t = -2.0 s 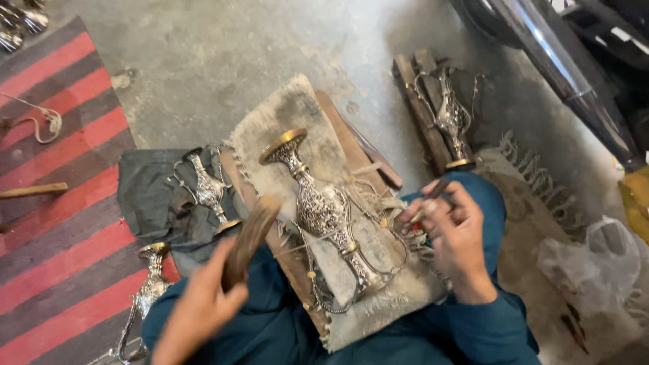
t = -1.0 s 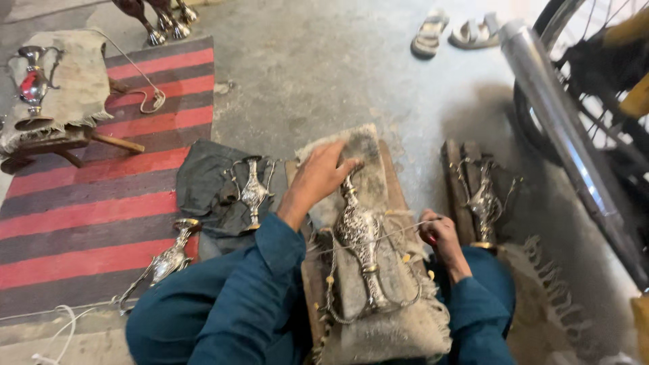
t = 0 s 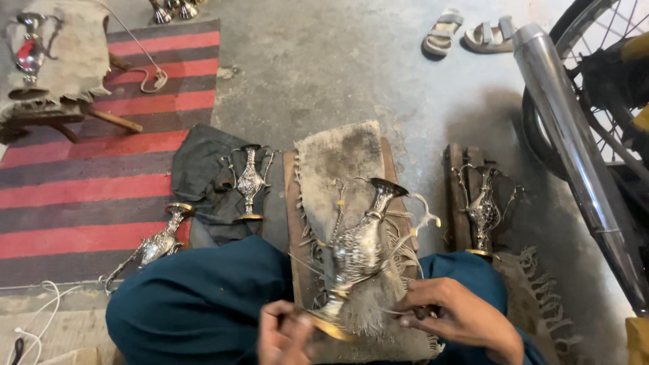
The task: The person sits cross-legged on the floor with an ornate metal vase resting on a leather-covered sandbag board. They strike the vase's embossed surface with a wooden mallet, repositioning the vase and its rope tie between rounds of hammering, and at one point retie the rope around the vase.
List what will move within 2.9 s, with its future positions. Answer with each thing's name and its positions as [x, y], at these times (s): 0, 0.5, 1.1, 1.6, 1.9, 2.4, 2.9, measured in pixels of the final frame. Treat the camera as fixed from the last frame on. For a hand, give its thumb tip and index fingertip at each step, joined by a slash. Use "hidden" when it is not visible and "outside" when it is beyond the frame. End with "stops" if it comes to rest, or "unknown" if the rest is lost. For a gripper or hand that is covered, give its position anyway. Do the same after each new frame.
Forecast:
ornate two-handled metal vase: [357, 251] [376, 244] [367, 221] [351, 212] stops
thin rope tie: [340, 289] [345, 292] [381, 326] [355, 223] [348, 163] [350, 158] [357, 185]
left hand: [305, 317]/[291, 303] [361, 347]/[364, 316] [364, 295]/[373, 276] [332, 266]/[323, 256] [313, 165]/[306, 165] [323, 169]/[316, 163] [308, 193]/[303, 190]
right hand: [405, 325]/[399, 312] [405, 320]/[397, 309] [416, 354]/[415, 348] [398, 232]/[393, 228] [386, 158]/[387, 143] [381, 153]/[383, 147] [403, 194]/[403, 179]

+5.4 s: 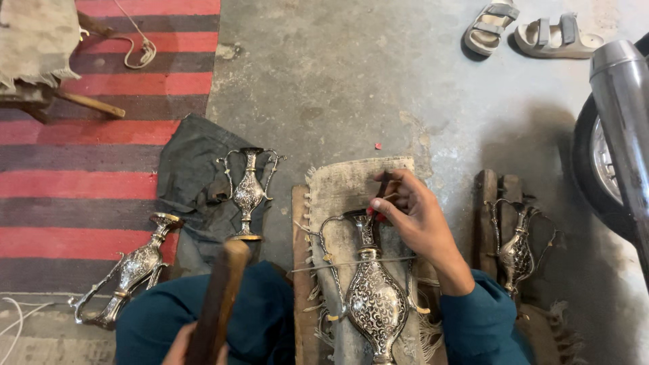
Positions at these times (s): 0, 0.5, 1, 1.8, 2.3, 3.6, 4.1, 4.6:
wooden mallet stick: [216, 309] [263, 259] [284, 205] [294, 168] [309, 161] [298, 152] [302, 157] [272, 172]
small metal chisel: [380, 193] [378, 195] [377, 195] [378, 195] [378, 194] [376, 195] [376, 195] [399, 186]
left hand: [218, 353]/[205, 321] [283, 293]/[269, 262] [284, 247]/[279, 212] [293, 180]/[323, 138] [287, 174]/[321, 141] [290, 173]/[316, 127] [299, 181]/[322, 130] [261, 191]/[290, 151]
right hand: [375, 202]/[375, 179] [375, 206]/[378, 182] [375, 205]/[377, 183] [374, 204]/[378, 182] [373, 204]/[376, 183] [375, 205]/[378, 183] [372, 204]/[377, 185] [391, 193]/[392, 178]

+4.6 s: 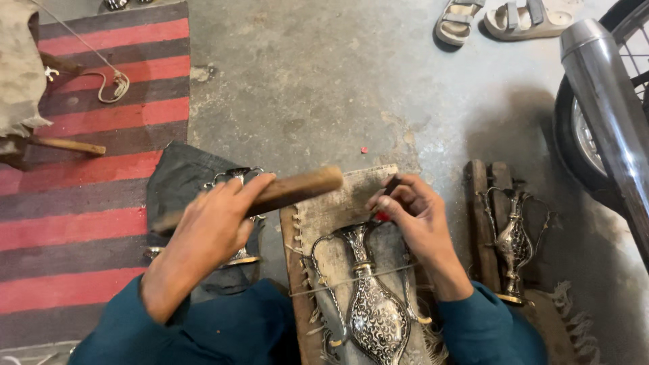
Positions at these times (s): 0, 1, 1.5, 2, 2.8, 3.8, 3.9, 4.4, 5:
wooden mallet stick: [253, 200] [265, 209] [278, 196] [270, 195] [275, 192] [288, 182] [272, 183] [261, 222] [264, 290]
small metal chisel: [384, 196] [362, 214] [363, 214] [364, 215] [364, 215] [369, 211] [368, 212] [401, 194] [331, 218]
left hand: [245, 219]/[269, 176] [259, 229]/[281, 179] [262, 208]/[295, 169] [270, 212]/[294, 166] [272, 208]/[295, 161] [273, 203]/[307, 151] [271, 186]/[311, 152] [249, 255]/[250, 208] [280, 316]/[259, 287]
right hand: [378, 204]/[377, 188] [359, 223]/[364, 205] [359, 223]/[364, 202] [359, 224]/[364, 205] [363, 223]/[367, 200] [362, 222]/[366, 203] [362, 222]/[366, 204] [395, 199]/[396, 179] [334, 229]/[326, 209]

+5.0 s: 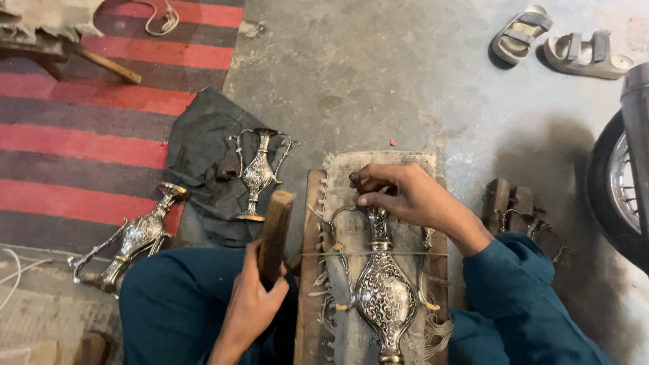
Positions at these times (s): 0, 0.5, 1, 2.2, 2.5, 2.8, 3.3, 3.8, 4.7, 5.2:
wooden mallet stick: [272, 246] [285, 215] [280, 219] [282, 203] [286, 205] [289, 206] [284, 201] [286, 212] [280, 212] [287, 200]
left hand: [282, 275]/[267, 243] [288, 245]/[275, 198] [281, 239]/[278, 185] [283, 227]/[276, 179] [281, 229]/[275, 183] [286, 228]/[273, 183] [282, 227]/[279, 179] [287, 243]/[278, 191] [276, 232]/[284, 181] [281, 227]/[284, 175]

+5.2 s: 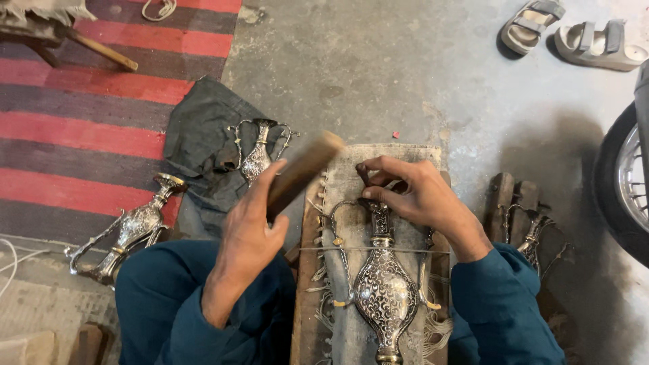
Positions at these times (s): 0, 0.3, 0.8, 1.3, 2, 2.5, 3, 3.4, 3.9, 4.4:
wooden mallet stick: [287, 189] [287, 195] [290, 176] [289, 192] [253, 217] [292, 197] [292, 188] [297, 187] [303, 187] [289, 187]
small metal chisel: [366, 181] [367, 182] [367, 184] [366, 186] [379, 184] [373, 189] stops
left hand: [281, 216]/[284, 163] [284, 216]/[289, 163] [286, 209]/[291, 156] [280, 213]/[288, 163] [285, 245]/[274, 210] [280, 219]/[294, 160] [285, 218]/[287, 159] [279, 210]/[298, 155] [289, 207]/[302, 150] [278, 203]/[299, 151]
right hand: [368, 193]/[362, 165] [367, 194]/[362, 167] [369, 194]/[362, 170] [369, 197]/[361, 170] [380, 199]/[373, 168] [375, 202]/[369, 176] stops

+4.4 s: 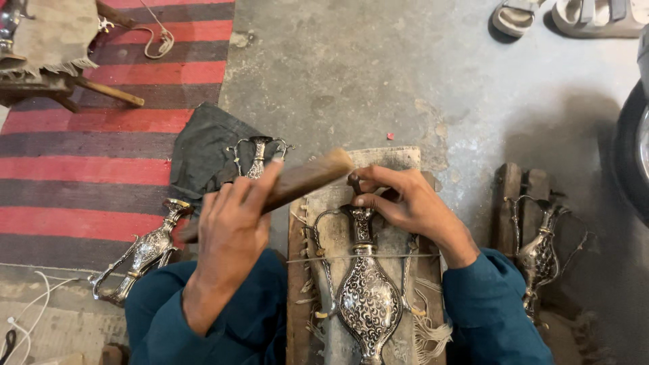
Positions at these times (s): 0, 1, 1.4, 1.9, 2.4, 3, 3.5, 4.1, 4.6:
wooden mallet stick: [272, 196] [279, 208] [274, 206] [284, 196] [281, 196] [286, 195] [283, 187] [240, 253] hidden
small metal chisel: [357, 191] [365, 195] [365, 199] [366, 196] [365, 197] [365, 198] [365, 199] [413, 182] [447, 183]
left hand: [265, 212]/[275, 161] [269, 239]/[273, 182] [266, 219]/[290, 171] [276, 224]/[275, 163] [264, 217]/[283, 166] [265, 209]/[283, 165] [269, 205]/[275, 162] [233, 287]/[231, 247] [249, 359]/[257, 323]
right hand: [360, 200]/[355, 176] [370, 206]/[363, 181] [368, 208]/[360, 186] [368, 205]/[364, 182] [370, 205]/[366, 181] [369, 207]/[362, 185] [370, 207]/[362, 187] [405, 182]/[407, 166] [431, 177]/[438, 173]

